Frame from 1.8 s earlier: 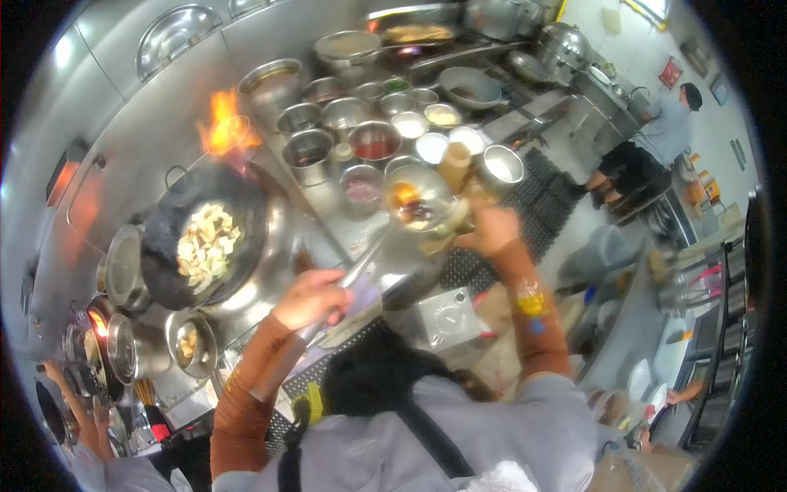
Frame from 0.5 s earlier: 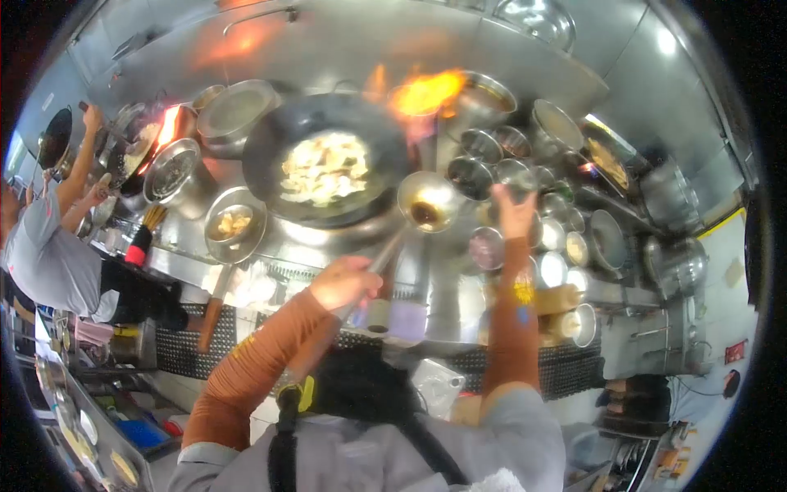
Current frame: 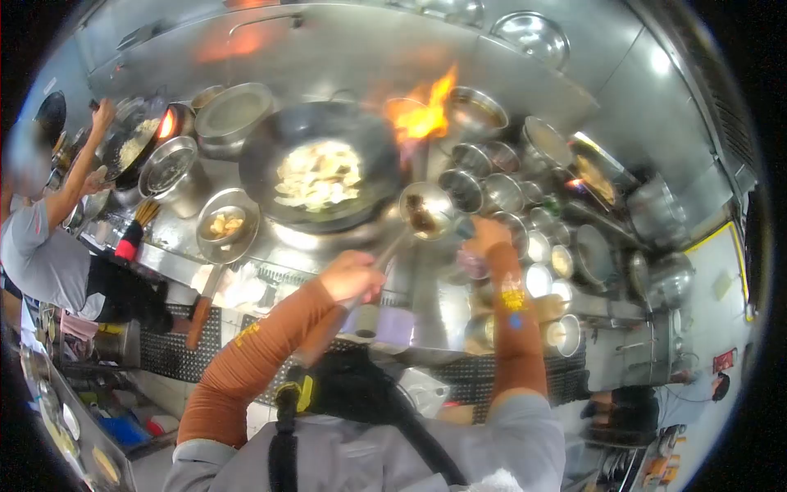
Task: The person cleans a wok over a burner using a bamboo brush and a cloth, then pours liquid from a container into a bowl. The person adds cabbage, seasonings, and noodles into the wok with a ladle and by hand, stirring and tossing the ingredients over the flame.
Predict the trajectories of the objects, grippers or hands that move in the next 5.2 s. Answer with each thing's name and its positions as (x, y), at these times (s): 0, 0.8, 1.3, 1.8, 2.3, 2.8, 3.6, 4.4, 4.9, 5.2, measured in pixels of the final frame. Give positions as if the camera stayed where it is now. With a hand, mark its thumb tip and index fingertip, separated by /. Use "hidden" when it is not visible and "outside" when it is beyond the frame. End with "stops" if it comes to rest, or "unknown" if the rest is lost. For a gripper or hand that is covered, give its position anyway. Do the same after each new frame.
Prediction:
long steel ladle with wooden grip: (393, 248) (370, 218) (372, 178) (368, 176) (343, 179) (341, 204) (341, 204) (326, 189) (367, 232) (366, 182)
small steel bowl of fried pieces: (225, 225) (225, 225) (225, 225) (225, 225) (223, 225) (219, 215) (174, 244) (225, 230) stops
small seasoning spoon: (453, 228) (469, 217) hidden hidden hidden hidden hidden hidden hidden hidden
left hand: (382, 277)/(380, 281) (371, 244)/(371, 247) (333, 235)/(330, 226) (177, 354)/(179, 352) (202, 250)/(206, 254) (188, 224)/(189, 226) (150, 256)/(152, 255) (203, 242)/(204, 241) (149, 373)/(148, 368) (136, 416)/(136, 412)
right hand: (466, 246)/(475, 226) (480, 210)/(495, 206) (373, 229)/(371, 202) (359, 227)/(364, 202) (338, 235)/(336, 207) (230, 261)/(231, 251) (218, 250)/(222, 248) (323, 249)/(325, 218) (398, 302)/(391, 267) (356, 245)/(358, 229)

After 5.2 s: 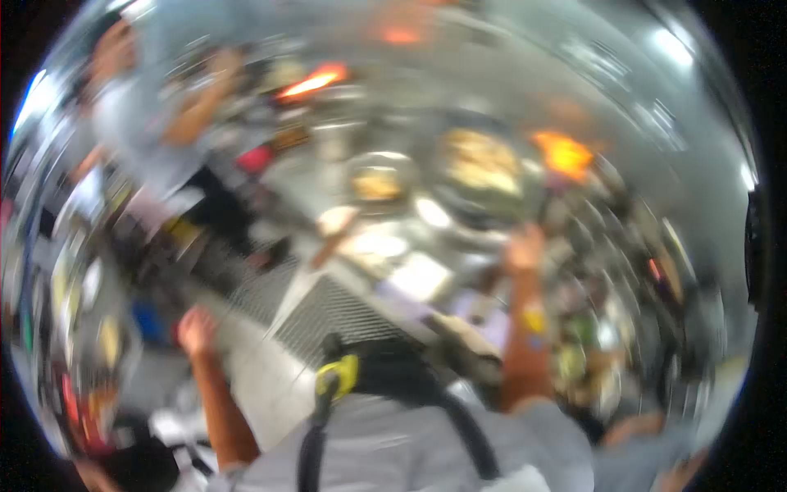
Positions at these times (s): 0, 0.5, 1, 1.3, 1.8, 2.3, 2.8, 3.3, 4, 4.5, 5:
long steel ladle with wooden grip: (521, 197) (519, 194) (516, 192) (493, 203) (520, 234) (514, 189) (500, 204) (494, 209) (530, 219) (507, 204) (479, 205)
steel noodle bowl: (109, 341) (109, 341) (115, 332) (130, 328) (178, 266) (258, 205) (296, 195) (395, 139) (475, 128) (461, 119) (310, 211)
left hand: (197, 310)/(199, 307) (135, 353)/(133, 353) (124, 341)/(123, 350) (130, 340)/(136, 342) (171, 297)/(173, 298) (228, 235)/(228, 234) (263, 217)/(263, 217) (357, 147)/(356, 149) (473, 138)/(474, 134) (433, 126)/(429, 124) (275, 233)/(273, 240)
right hand: (512, 239)/(518, 227) (482, 235)/(488, 209) (490, 222)/(499, 210) (509, 274)/(510, 243) (556, 302)/(554, 273) (522, 232)/(528, 215) (517, 231)/(512, 222) (517, 272)/(517, 247) (526, 288)/(540, 262) (497, 252)/(509, 234) (428, 334)/(432, 334)

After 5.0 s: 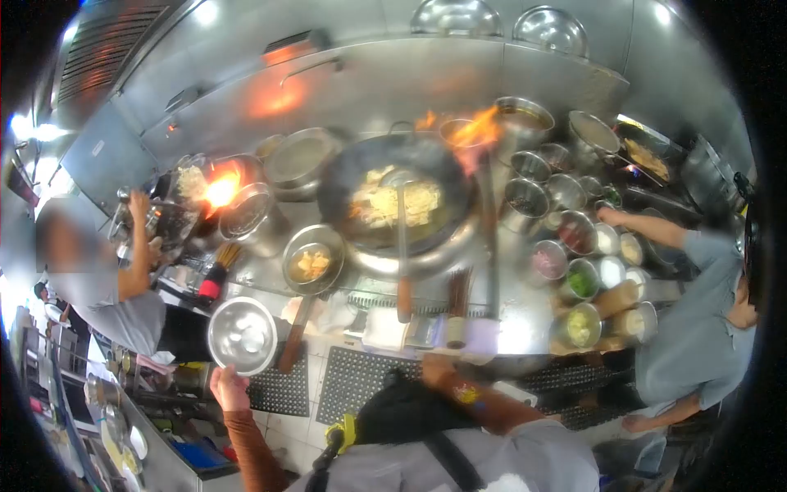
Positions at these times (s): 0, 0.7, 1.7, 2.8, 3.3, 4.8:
long steel ladle with wooden grip: (402, 240) (402, 240) (402, 240) (402, 240) hidden (436, 221)
steel noodle bowl: (242, 336) (255, 332) (272, 321) (262, 343) (175, 430) hidden
left hand: (229, 364)/(229, 370) (241, 363)/(239, 370) (252, 354)/(248, 362) (240, 372)/(242, 370) (181, 453)/(182, 455) (310, 405)/(312, 405)
right hand: (423, 374)/(429, 370) (445, 368)/(448, 368) (437, 360)/(437, 362) (409, 360)/(406, 361) (409, 347)/(414, 348) (442, 298)/(437, 264)

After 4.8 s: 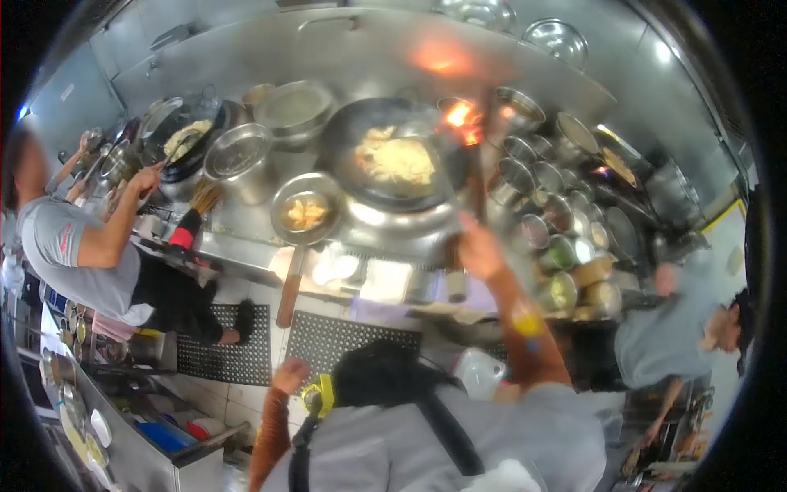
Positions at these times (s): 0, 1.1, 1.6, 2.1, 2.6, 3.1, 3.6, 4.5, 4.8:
long steel ladle with wooden grip: (453, 178) (439, 186) (413, 188) (486, 233) (486, 286) (477, 287) (470, 295) hidden hidden
left hand: (304, 367)/(305, 367) (402, 197)/(395, 195) (401, 198)/(393, 198) (407, 197)/(398, 197) (410, 202)/(408, 191) (363, 346)/(362, 335) (306, 391)/(301, 381) (301, 449)/(301, 450) (289, 450)/(288, 450)
right hand: (468, 245)/(464, 213) (433, 236)/(447, 219) (436, 263)/(442, 236) (475, 326)/(481, 312) (471, 347)/(475, 339) (465, 344)/(468, 333) (396, 357)/(393, 348) (288, 375)/(288, 370) (332, 364)/(327, 361)

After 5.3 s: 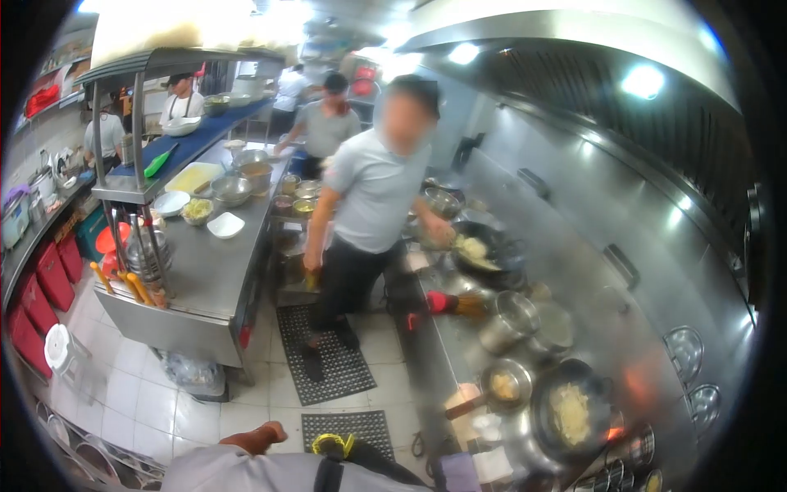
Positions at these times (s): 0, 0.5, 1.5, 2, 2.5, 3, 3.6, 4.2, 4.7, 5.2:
left hand: (284, 437)/(278, 436) (288, 444)/(283, 443) (277, 459)/(271, 458) (288, 453)/(283, 453) (286, 452)/(283, 450) (283, 454)/(280, 455) (294, 443)/(291, 445) (292, 452)/(285, 450) stops
right hand: (468, 472)/(469, 471) (461, 474)/(462, 474) (456, 475)/(456, 479) (451, 478)/(450, 481) (451, 472)/(449, 476) (437, 488)/(440, 491) (448, 487)/(449, 486) (449, 488)/(450, 487) (450, 488)/(453, 486) (437, 489)/(442, 489)

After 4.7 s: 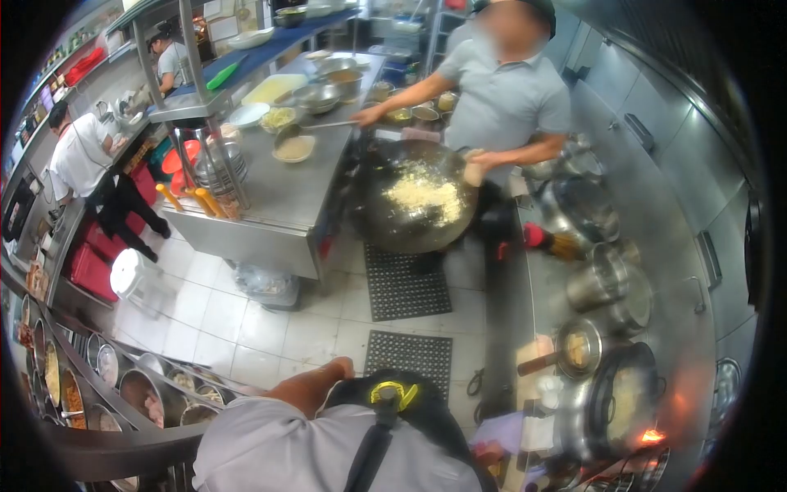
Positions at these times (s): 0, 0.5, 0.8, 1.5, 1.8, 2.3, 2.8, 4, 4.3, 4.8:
long steel ladle with wooden grip: outside outside outside outside outside outside outside (636, 438) (635, 413) (626, 450)
crumpled white cloth: (551, 392) (551, 392) (551, 392) (551, 392) (551, 392) (551, 394) (553, 395) (613, 404) (610, 405) (603, 403)
purple cloth: (499, 433) (499, 432) (500, 433) (494, 428) (512, 439) (517, 435) hidden hidden hidden hidden
left hand: (351, 374)/(347, 372) (349, 372)/(343, 372) (346, 372)/(340, 374) (388, 376)/(383, 373) (483, 402)/(485, 397) (539, 400)/(563, 386) (541, 401)/(567, 386) (629, 395)/(621, 408) (622, 406)/(617, 409) (614, 403)/(612, 405)
right hand: (490, 443)/(493, 442) (478, 442)/(483, 443) (485, 440)/(485, 438) (480, 441)/(481, 441) (505, 455)/(503, 456) outside outside (613, 452)/(622, 452) (612, 442)/(623, 436) (599, 463)/(606, 464)

